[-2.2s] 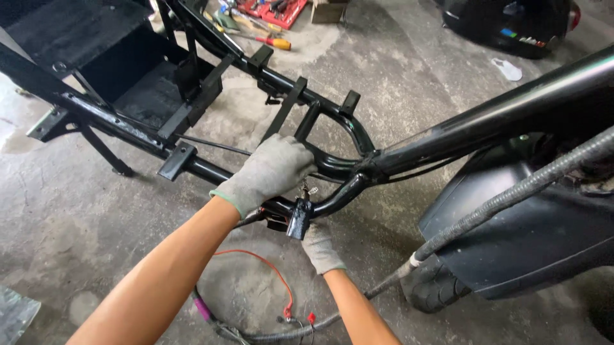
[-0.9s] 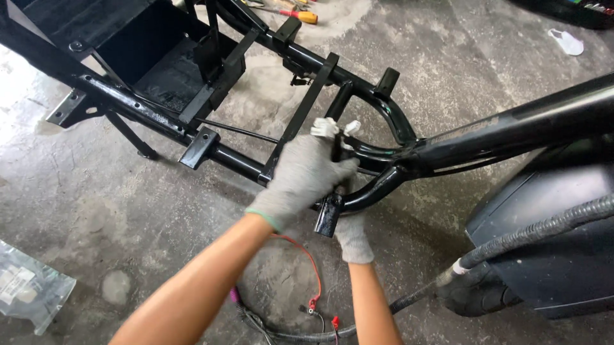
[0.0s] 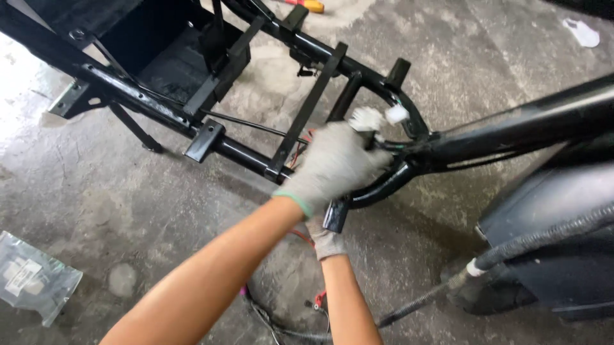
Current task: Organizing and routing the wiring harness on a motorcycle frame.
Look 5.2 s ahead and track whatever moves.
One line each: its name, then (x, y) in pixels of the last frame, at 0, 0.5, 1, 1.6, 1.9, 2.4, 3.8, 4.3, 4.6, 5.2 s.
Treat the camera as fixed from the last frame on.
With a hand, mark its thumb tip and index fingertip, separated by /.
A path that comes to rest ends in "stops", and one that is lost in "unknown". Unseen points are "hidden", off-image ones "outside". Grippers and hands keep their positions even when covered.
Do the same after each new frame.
black wiring harness with white connectors and orange wires: (355, 172) (355, 176) (353, 173) (357, 178) (346, 180) (357, 168) (341, 89) (307, 97) (316, 86) (329, 80)
left hand: (388, 153)/(366, 146) (281, 203)/(288, 198) (315, 201)/(322, 196) (315, 201)/(317, 197) (325, 208)/(327, 202) (339, 202)/(342, 198) (319, 211)/(315, 213) (323, 118)/(327, 112) (297, 102)/(288, 94) (267, 70)/outside
right hand: (315, 189)/(319, 181) (338, 194)/(334, 190) (343, 192)/(343, 184) (341, 198)/(351, 182) (344, 200)/(350, 182) (354, 217)/(395, 192) (342, 6)/(341, 29) (301, 98)/(338, 56) (330, 157)/(340, 82) (340, 128)/(336, 92)

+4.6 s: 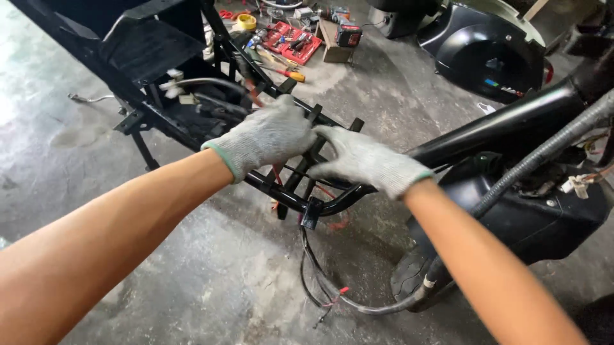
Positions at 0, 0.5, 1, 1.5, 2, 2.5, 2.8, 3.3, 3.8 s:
black wiring harness with white connectors and orange wires: (307, 134) (314, 132) (307, 155) (302, 138) (328, 136) (311, 140) (316, 132) (311, 140) (348, 141)
left hand: (295, 142)/(290, 138) (279, 124)/(297, 85) (287, 141)/(285, 137) (298, 117)/(307, 105) (296, 170)/(299, 155) (340, 99)/(328, 93) (356, 93)/(344, 99) (344, 108)/(334, 96) (283, 166)/(275, 145)
right hand: (314, 172)/(320, 133) (319, 160)/(317, 139) (321, 164)/(316, 183) (286, 156)/(288, 154) (322, 127)/(319, 120) (297, 165)/(302, 151) (296, 162)/(305, 123) (302, 120)/(301, 117) (355, 74)/(352, 98)

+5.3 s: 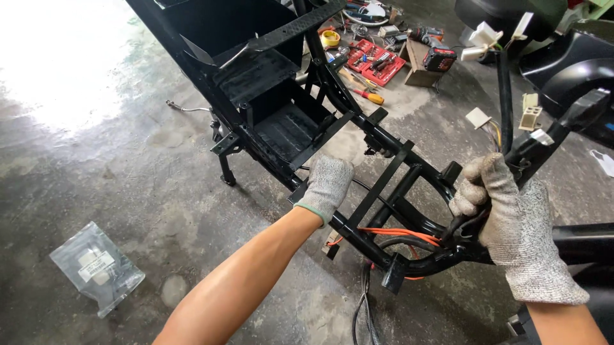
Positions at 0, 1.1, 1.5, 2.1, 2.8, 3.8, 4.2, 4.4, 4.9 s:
black wiring harness with white connectors and orange wires: (465, 222) (464, 225) (463, 228) (464, 235) (472, 237) (461, 229) (463, 231) (457, 229) (449, 218)
left hand: (340, 177)/(340, 178) (332, 283)/(354, 229) (321, 259)/(331, 211) (290, 200)/(302, 171) (241, 158)/(246, 143) (273, 237)/(271, 235) (305, 259)/(310, 253) (313, 256)/(317, 250) (338, 278)/(341, 275)
right hand: (494, 159)/(467, 181) (497, 165)/(467, 178) (491, 168)/(462, 182) (487, 177)/(459, 187) (496, 182)/(466, 190) (442, 199)/(450, 210) (449, 189)/(456, 202) (448, 188)/(463, 183) (473, 156)/(481, 151)

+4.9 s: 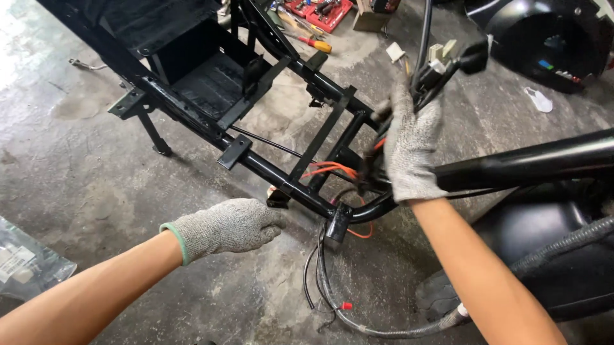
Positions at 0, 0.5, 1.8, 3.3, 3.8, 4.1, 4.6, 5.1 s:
black wiring harness with white connectors and orange wires: (379, 153) (352, 172) (365, 170) (327, 173) (326, 165) (323, 171) (319, 174) (317, 171)
left hand: (277, 229)/(282, 226) (269, 237)/(276, 233) (296, 150)/(295, 150) (290, 146)/(287, 146) (293, 147)/(289, 144) (296, 150)/(287, 144) (291, 147)/(289, 143) (291, 149)/(287, 143)
right hand: (398, 84)/(406, 79) (343, 160)/(346, 136) (386, 171)/(376, 146) (329, 177)/(324, 153) (351, 160)/(318, 134) (352, 175)/(324, 159) (318, 178)/(321, 169) (312, 167)/(324, 158)

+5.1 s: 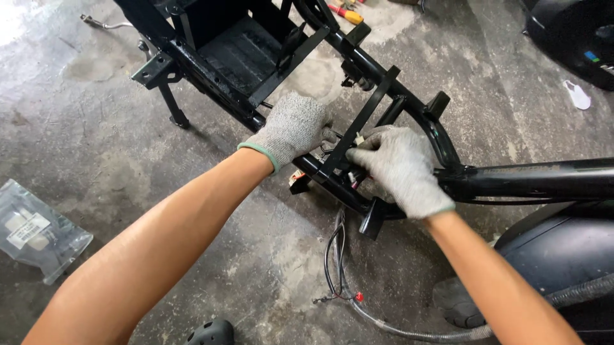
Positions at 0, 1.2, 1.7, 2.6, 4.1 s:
black wiring harness with white connectors and orange wires: (353, 161) (366, 160) (376, 167) (361, 159) (362, 161)
left hand: (325, 134)/(321, 127) (344, 147)/(354, 110) (334, 156)/(342, 133) (327, 160)/(334, 135) (332, 158)/(341, 137)
right hand: (350, 158)/(363, 148) (363, 186)/(381, 136) (408, 231)/(433, 188) (366, 185)/(380, 159) (379, 210)/(391, 170)

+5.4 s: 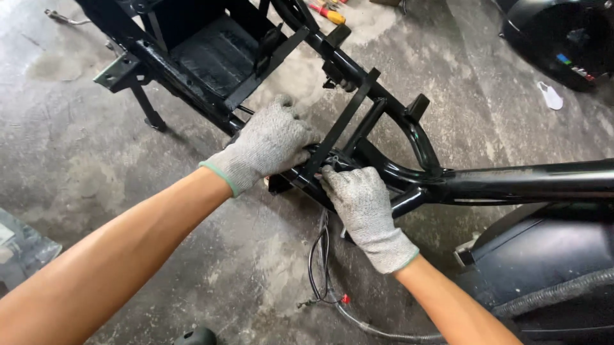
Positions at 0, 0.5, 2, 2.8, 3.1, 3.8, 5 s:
black wiring harness with white connectors and orange wires: (334, 163) (332, 152) (338, 161) (331, 161) (330, 157) (322, 148) (330, 157)
left hand: (302, 158)/(314, 141) (305, 147)/(314, 132) (295, 143)/(302, 134) (298, 156)/(305, 139) (305, 157)/(309, 145) (290, 144)/(293, 132) (285, 153)/(303, 137)
right hand: (329, 187)/(328, 171) (324, 181)/(325, 164) (345, 191)/(355, 160) (344, 183)/(345, 150) (341, 176)/(340, 145) (324, 181)/(332, 177) (341, 177)/(352, 161)

